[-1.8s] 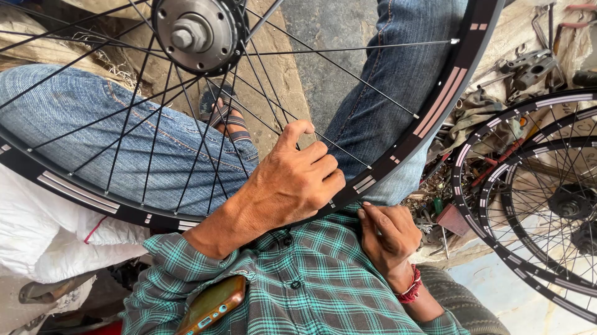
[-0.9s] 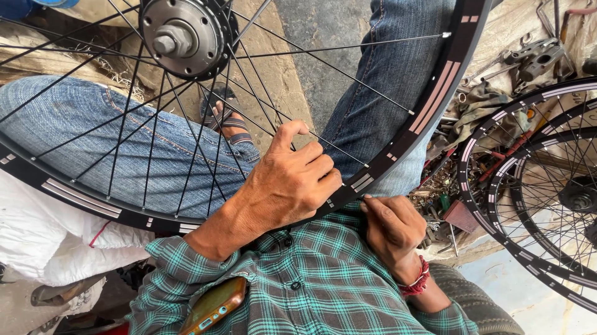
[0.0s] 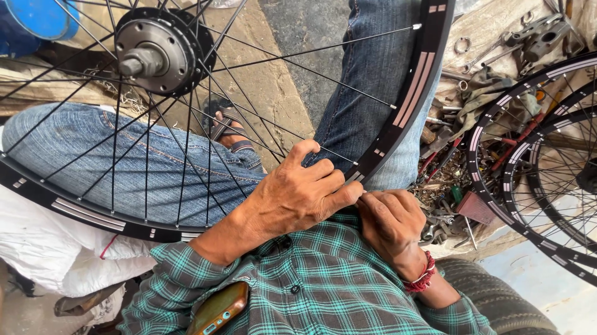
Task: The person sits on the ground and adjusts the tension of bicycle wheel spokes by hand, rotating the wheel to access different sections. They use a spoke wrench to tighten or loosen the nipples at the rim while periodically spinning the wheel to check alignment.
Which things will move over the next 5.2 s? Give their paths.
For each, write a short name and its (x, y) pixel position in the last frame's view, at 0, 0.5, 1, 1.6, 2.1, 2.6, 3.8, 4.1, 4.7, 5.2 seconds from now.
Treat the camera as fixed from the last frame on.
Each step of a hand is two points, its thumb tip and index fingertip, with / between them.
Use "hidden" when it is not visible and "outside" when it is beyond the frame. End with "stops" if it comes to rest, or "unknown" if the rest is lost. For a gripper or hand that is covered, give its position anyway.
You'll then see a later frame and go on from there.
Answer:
left hand: (350, 193)/(357, 184) (348, 195)/(364, 183) (351, 188)/(358, 184) (348, 192)/(370, 178) (351, 187)/(356, 186) (338, 190)/(366, 176) (346, 189)/(364, 177) (343, 188)/(366, 173) (349, 186)/(366, 175) (339, 186)/(361, 171)
right hand: (364, 200)/(363, 194) (365, 201)/(369, 199) (362, 209)/(364, 199) (358, 209)/(363, 198) (358, 208)/(363, 195) (364, 206)/(367, 200) (355, 213)/(364, 191) stops

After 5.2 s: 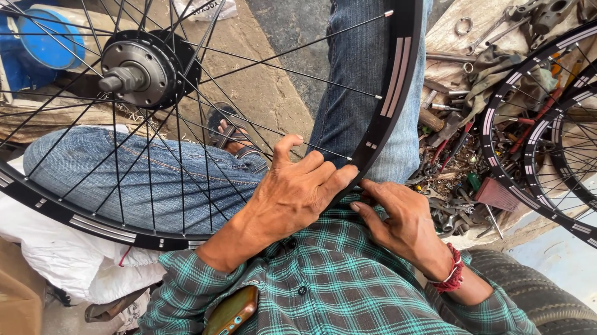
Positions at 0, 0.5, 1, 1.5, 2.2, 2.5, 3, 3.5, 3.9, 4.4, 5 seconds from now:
black spoked bicycle wheel with large hub: (149, 70) (148, 68) (146, 70) (151, 71) (140, 73) (138, 72) (126, 10) (111, 27) (117, 33) (117, 31) (129, 46)
small silver spoke nipple: hidden hidden hidden hidden hidden hidden hidden hidden hidden (394, 171) (344, 168)
left hand: (335, 182)/(354, 165) (317, 186)/(347, 161) (320, 180)/(348, 161) (332, 177)/(350, 167) (315, 174)/(347, 165) (318, 174)/(348, 165) (343, 121)/(376, 108) (330, 127)/(364, 113) (341, 129)/(363, 117) (377, 174)/(386, 144) (349, 176)/(345, 162)
right hand: (358, 206)/(363, 182) (357, 207)/(364, 181) (358, 205)/(362, 183) (364, 204)/(360, 196) (366, 205)/(372, 206) (370, 213)/(379, 201) (448, 77)/(447, 73) (400, 45)/(401, 44) (399, 44)/(400, 42) (398, 164)/(404, 161) (359, 164)/(399, 128)

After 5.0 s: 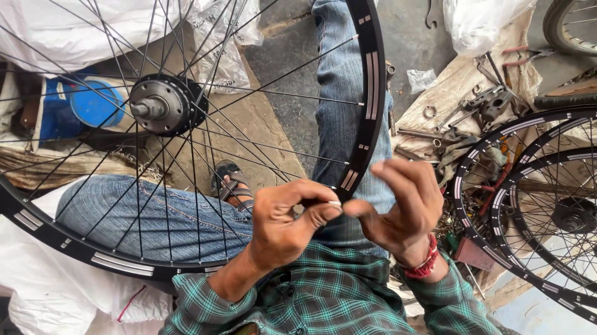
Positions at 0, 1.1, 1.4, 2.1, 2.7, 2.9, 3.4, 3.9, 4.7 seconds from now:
black spoked bicycle wheel with large hub: (166, 105) (166, 105) (166, 105) (166, 105) (168, 104) (175, 103) (184, 125) (184, 120) (180, 123)
loose black spoke: hidden (426, 203) (425, 205) (410, 206) hidden hidden hidden (361, 234) hidden
left hand: (339, 210)/(335, 198) (333, 200)/(331, 191) (336, 200)/(332, 192) (336, 198)/(337, 198) (307, 199)/(318, 195) (313, 211)/(319, 195) (313, 199)/(310, 202) (316, 201)/(310, 202) (318, 199)/(313, 199)
right hand: (346, 198)/(376, 171) (361, 198)/(377, 194) (359, 199)/(378, 193) (359, 201)/(373, 182) (345, 68)/(377, 50) (363, 51)/(373, 30) (393, 83)/(407, 80) (359, 235)/(362, 230) (354, 226)/(354, 217)

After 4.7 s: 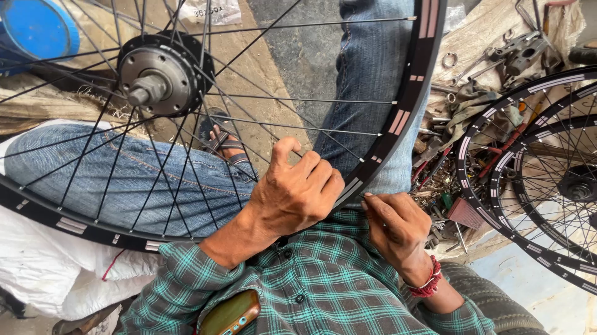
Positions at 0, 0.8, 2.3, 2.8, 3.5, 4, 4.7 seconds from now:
left hand: (334, 178)/(328, 176) (338, 185)/(359, 164) (345, 188)/(368, 159) (345, 188)/(367, 158) (341, 180)/(361, 146) (338, 177)/(363, 143) (347, 184)/(361, 161)
right hand: (366, 203)/(368, 195) (368, 209)/(366, 198) (362, 205)/(367, 195) (366, 200)/(370, 195) (362, 204)/(371, 191) (364, 204)/(363, 193) (362, 223)/(364, 201)

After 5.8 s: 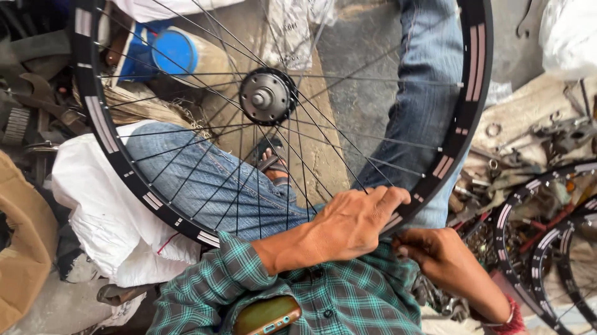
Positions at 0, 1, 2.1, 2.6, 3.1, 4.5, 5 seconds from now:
black spoked bicycle wheel with large hub: (268, 97) (273, 101) (297, 102) (273, 56) (291, 38) (260, 62) (260, 64)
loose black spoke: hidden (403, 245) hidden hidden outside hidden outside
left hand: (394, 217)/(402, 196) (385, 217)/(397, 198) (408, 219)/(408, 193) (322, 238)/(319, 219) (264, 169)/(260, 150) (307, 120)/(319, 112) (326, 104)/(322, 100)

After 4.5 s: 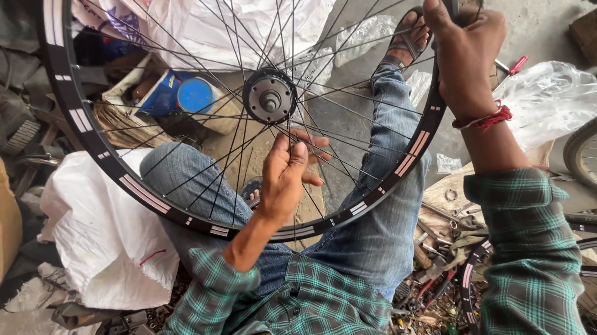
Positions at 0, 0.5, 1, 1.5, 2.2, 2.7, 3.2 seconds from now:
black spoked bicycle wheel with large hub: (271, 97) (270, 98) (271, 99) (279, 99) (278, 107) (283, 107) (285, 109)
loose black spoke: hidden (471, 26) (450, 26) hidden hidden hidden hidden
left hand: (301, 143)/(311, 139) (317, 133)/(313, 130) (294, 154)/(291, 152) (305, 164)/(295, 166) (309, 158)/(312, 150) (313, 158)/(313, 156) (323, 172)/(314, 156)
right hand: (432, 6)/(433, 33) (425, 13)/(429, 43) (410, 21)/(420, 53) (414, 22)/(433, 54) (355, 160)/(355, 145) (331, 196)/(331, 180) (342, 199)/(342, 192)

